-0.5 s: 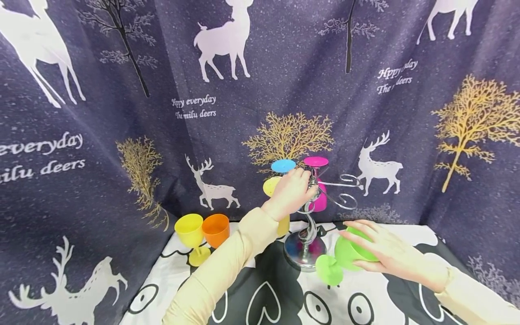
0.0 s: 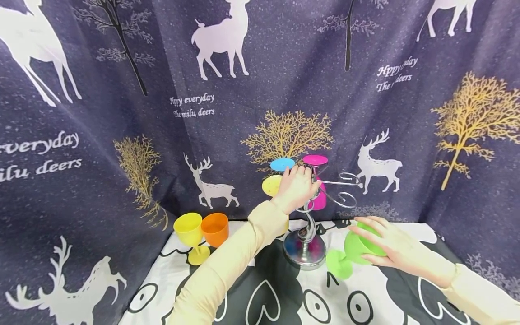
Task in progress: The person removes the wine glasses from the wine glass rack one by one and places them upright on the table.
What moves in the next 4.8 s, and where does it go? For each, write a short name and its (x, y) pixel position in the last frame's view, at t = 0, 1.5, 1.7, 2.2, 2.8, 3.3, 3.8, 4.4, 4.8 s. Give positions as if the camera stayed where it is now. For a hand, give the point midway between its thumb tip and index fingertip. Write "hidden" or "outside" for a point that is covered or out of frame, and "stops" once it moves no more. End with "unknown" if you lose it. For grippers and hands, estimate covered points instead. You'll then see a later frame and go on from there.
green plastic wine glass: (357, 248) (372, 226) stops
right hand: (355, 244) (368, 216) (367, 215) (366, 215) (366, 213) (363, 212) (364, 209) (369, 188) (359, 171)

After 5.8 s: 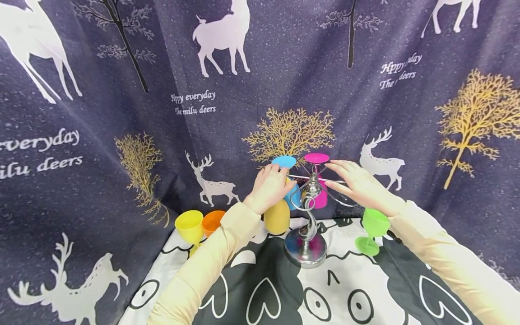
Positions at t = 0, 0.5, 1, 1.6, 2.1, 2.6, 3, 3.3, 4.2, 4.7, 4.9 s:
amber plastic wine glass: (277, 212) (277, 212) (277, 212) (277, 208) (278, 207) (277, 205) (275, 201) (272, 200) (279, 197) (286, 199) (289, 202)
left hand: (289, 178) (283, 182) (287, 185) (288, 184) (284, 185) (281, 183) (280, 178) (278, 176) (287, 176) (293, 177) (295, 178)
right hand: (328, 174) (317, 175) (314, 177) unknown

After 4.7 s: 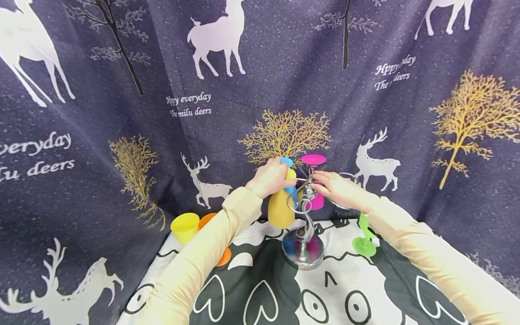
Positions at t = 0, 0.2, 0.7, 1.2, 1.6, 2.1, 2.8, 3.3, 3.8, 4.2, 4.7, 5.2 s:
amber plastic wine glass: (281, 201) (284, 204) (284, 208) (280, 212) (276, 214) (272, 217) (271, 227) (277, 243) (285, 250) (291, 255) (294, 254) (297, 251)
left hand: (289, 178) (291, 180) (290, 181) (284, 183) (277, 185) (268, 188) (251, 196) (250, 213) (252, 230) (258, 240) (260, 244) (263, 245)

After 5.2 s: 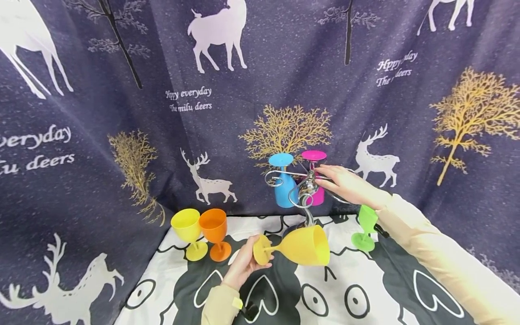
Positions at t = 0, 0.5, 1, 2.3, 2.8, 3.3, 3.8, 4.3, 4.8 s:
amber plastic wine glass: (297, 246) (299, 244) (299, 242) (300, 245) (301, 244) (308, 239) (315, 241) (328, 246) (346, 251)
left hand: (264, 241) (268, 242) (270, 242) (283, 246) (287, 249) (280, 241) (271, 216) (283, 196) (303, 179)
right hand: (316, 176) (315, 183) (304, 219) (294, 252) (294, 251) (301, 242) (309, 244) (322, 246) (336, 249)

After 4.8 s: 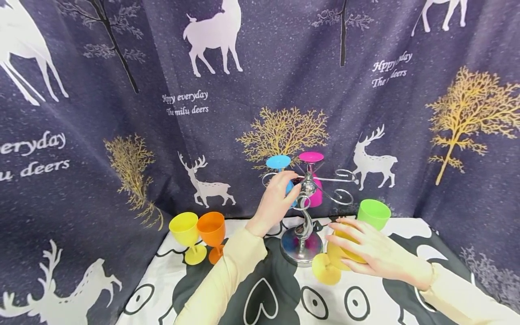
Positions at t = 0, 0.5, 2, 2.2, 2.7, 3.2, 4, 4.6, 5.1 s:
amber plastic wine glass: (340, 253) (351, 250) (399, 236) (402, 231) (401, 226) (400, 227) (410, 226) stops
right hand: (333, 251) (344, 249) (396, 220) (400, 216) stops

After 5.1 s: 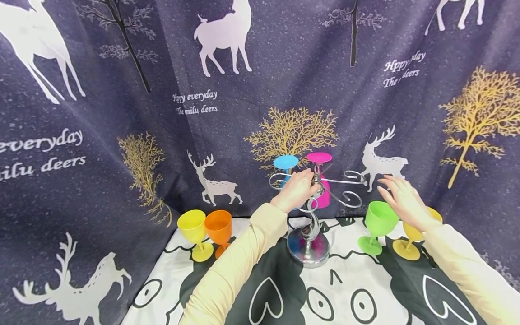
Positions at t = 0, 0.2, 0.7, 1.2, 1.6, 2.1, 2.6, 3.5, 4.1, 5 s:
chrome wine glass rack: (313, 215) (313, 215) (313, 215) (313, 215) (313, 214) (312, 215) (307, 217) (306, 219) (302, 218) (299, 216)
blue plastic wine glass: (286, 178) (286, 178) (286, 178) (286, 178) (286, 178) (296, 185) (294, 192) (299, 195) (318, 189) (328, 190)
magenta plastic wine glass: (323, 184) (323, 184) (323, 184) (323, 184) (323, 185) (323, 185) (326, 189) (329, 192) (337, 203) (339, 212)
left hand: (317, 181) (317, 180) (317, 181) (316, 181) (316, 176) (314, 176) (308, 178) (308, 179) (300, 176) (293, 172)
right hand: (380, 186) (372, 180) (362, 175) (360, 178) (359, 178) (356, 181) (355, 195) (355, 198) (339, 213) (302, 221)

